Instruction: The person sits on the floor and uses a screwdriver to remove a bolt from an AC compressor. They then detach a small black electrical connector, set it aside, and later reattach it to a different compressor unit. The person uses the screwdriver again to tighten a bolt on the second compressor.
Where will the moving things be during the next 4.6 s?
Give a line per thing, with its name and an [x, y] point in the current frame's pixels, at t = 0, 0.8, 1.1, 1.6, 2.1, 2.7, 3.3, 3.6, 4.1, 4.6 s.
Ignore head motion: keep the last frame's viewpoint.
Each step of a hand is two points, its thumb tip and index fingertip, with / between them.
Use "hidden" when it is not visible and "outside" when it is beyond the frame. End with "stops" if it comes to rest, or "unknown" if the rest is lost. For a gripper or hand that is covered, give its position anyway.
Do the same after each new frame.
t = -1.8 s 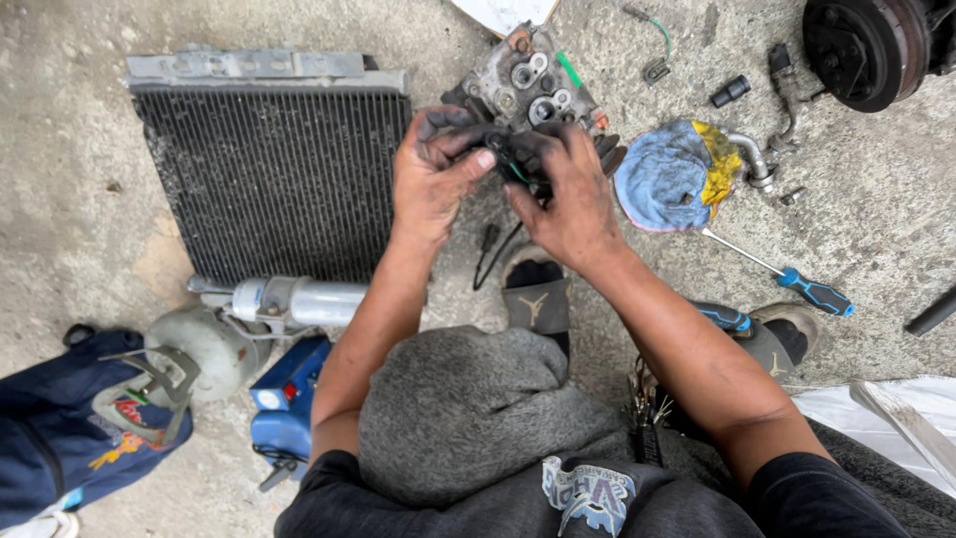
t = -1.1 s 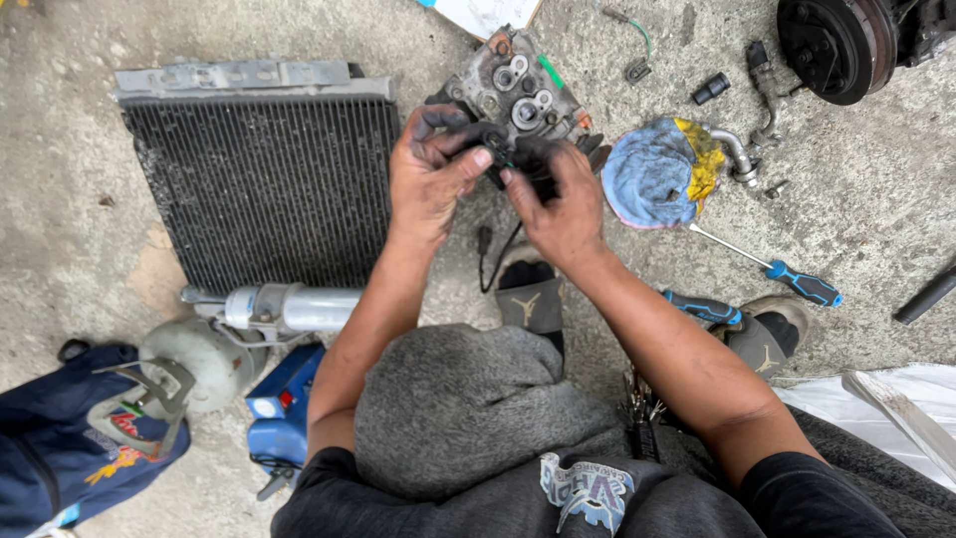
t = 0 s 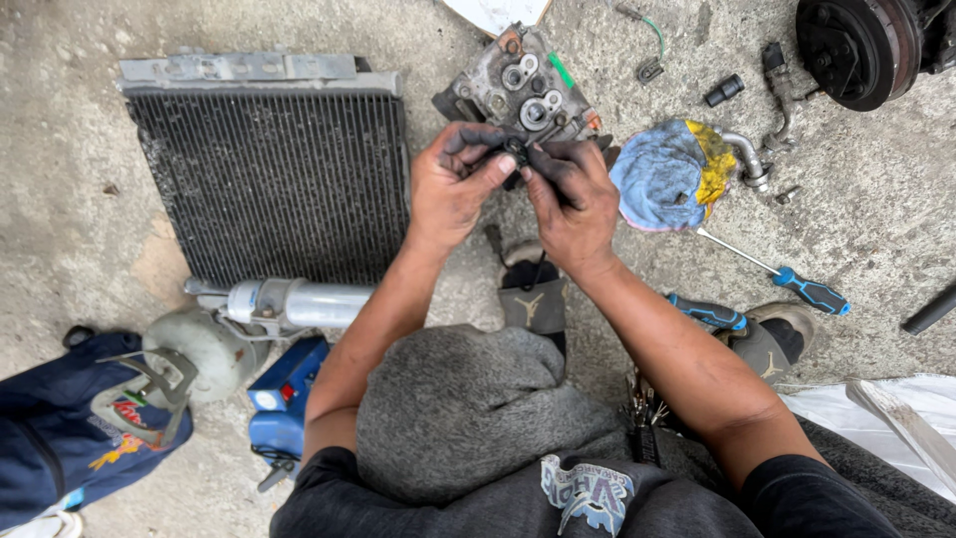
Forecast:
small black electrical connector with wire: [514, 151] [523, 156] [528, 159] [525, 153] [523, 149] [520, 151] [499, 163] [491, 162] [483, 131] [498, 106]
left hand: [508, 163]/[497, 139] [514, 174]/[503, 139] [515, 172]/[513, 144] [513, 160]/[507, 132] [511, 156]/[506, 132] [513, 149]/[504, 124] [488, 164]/[484, 143] [481, 166]/[476, 151] [473, 128]/[469, 121] [487, 88]/[481, 93]
right hand: [525, 171]/[533, 156] [540, 179]/[547, 164] [542, 177]/[549, 165] [541, 169]/[543, 158] [535, 162]/[541, 157] [530, 155]/[534, 152] [511, 182]/[520, 164] [506, 182]/[510, 163] [494, 153]/[505, 138] [505, 132]/[519, 111]

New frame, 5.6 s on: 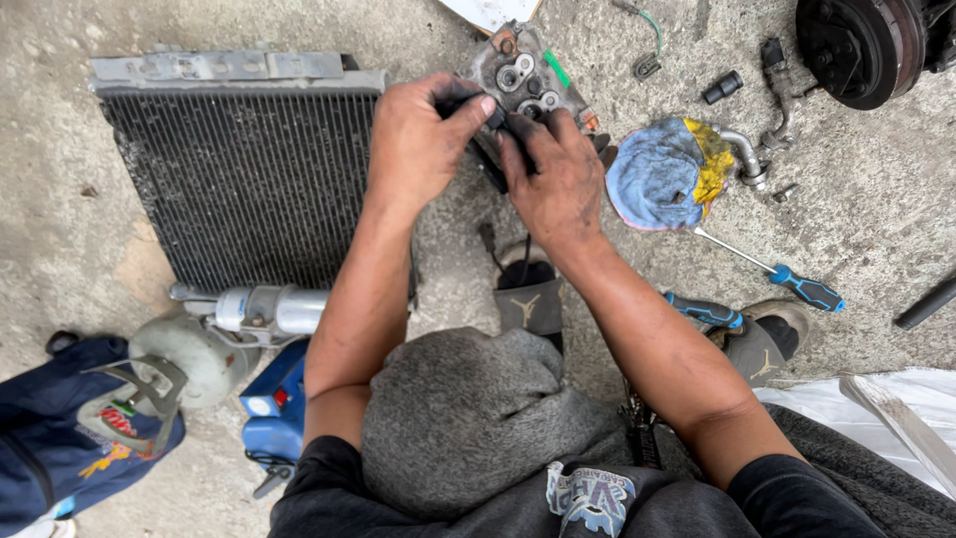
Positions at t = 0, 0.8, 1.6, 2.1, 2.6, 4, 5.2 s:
small black electrical connector with wire: [496, 117] [498, 110] [497, 123] [486, 115] [467, 107] [477, 108] [495, 127]
blue and black screwdriver: [783, 275] [783, 275] [774, 282] [734, 190] [483, 96] [849, 240] [892, 300]
left hand: [491, 103]/[482, 97] [495, 93]/[478, 91] [500, 108]/[473, 98] [473, 114]/[462, 99] [422, 102]/[415, 94] [486, 127]/[467, 91] [498, 146]/[479, 105]
right hand: [503, 140]/[513, 118] [511, 147]/[526, 119] [767, 298]/[799, 267] [707, 189]/[751, 142] [458, 89]/[479, 58] [820, 251]/[844, 236] [859, 308]/[894, 308]

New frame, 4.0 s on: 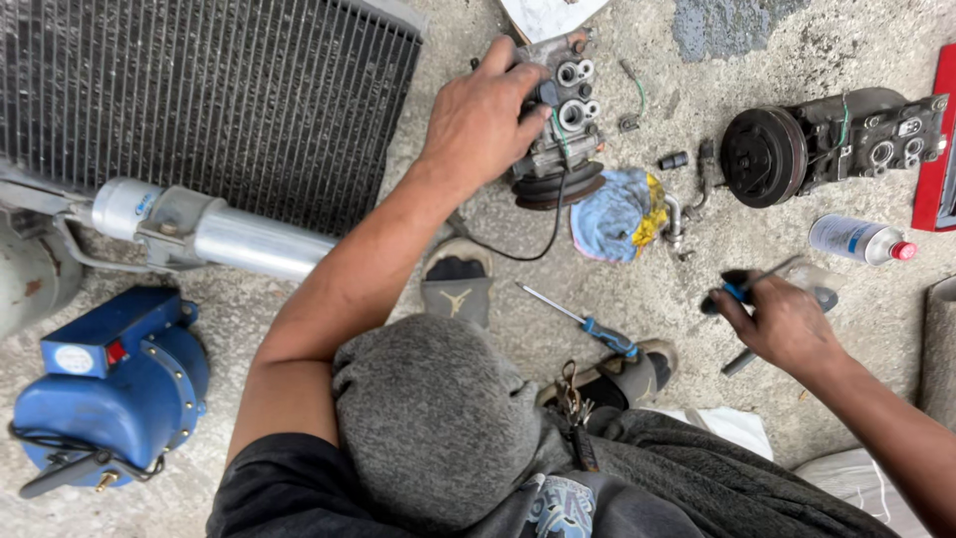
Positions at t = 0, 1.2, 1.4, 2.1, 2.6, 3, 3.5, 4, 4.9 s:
small black electrical connector with wire: [547, 94] [555, 117] [552, 115] [553, 114] [552, 119] [548, 118] [557, 119] [552, 117] [550, 113]
blue and black screwdriver: [736, 291] [733, 348] [733, 343] [722, 341] stops
left hand: [545, 114]/[541, 76] [550, 134]/[549, 92] [542, 124]/[546, 89] [515, 122]/[560, 95] [559, 117]/[566, 113] [542, 100]/[573, 108] [549, 102]/[577, 104] [543, 104]/[585, 93] [545, 131]/[551, 74]
right hand: [719, 295]/[727, 290] [711, 350]/[725, 354] [712, 347]/[732, 351] [705, 348]/[722, 356] [709, 350]/[730, 364] [707, 354]/[725, 365] [706, 352]/[724, 358] stops

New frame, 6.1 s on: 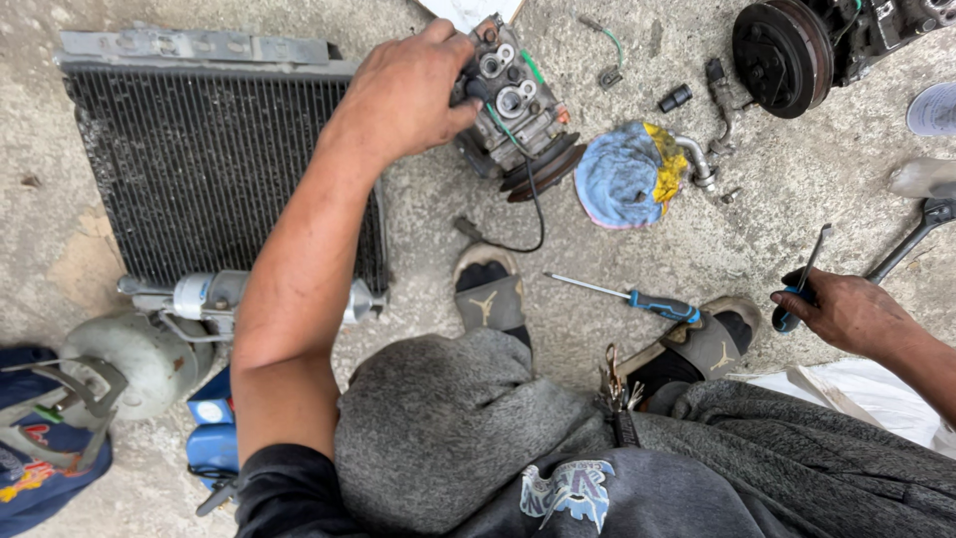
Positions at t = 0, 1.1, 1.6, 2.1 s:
blue and black screwdriver: [798, 290] [779, 266] [853, 259] [853, 259]
left hand: [467, 113]/[464, 60] [591, 261]/[587, 259] [578, 158]/[642, 173] [605, 173]/[671, 180]
right hand: [780, 302]/[805, 304] [784, 278]/[812, 265] [658, 274]/[658, 252] [652, 256]/[671, 242]

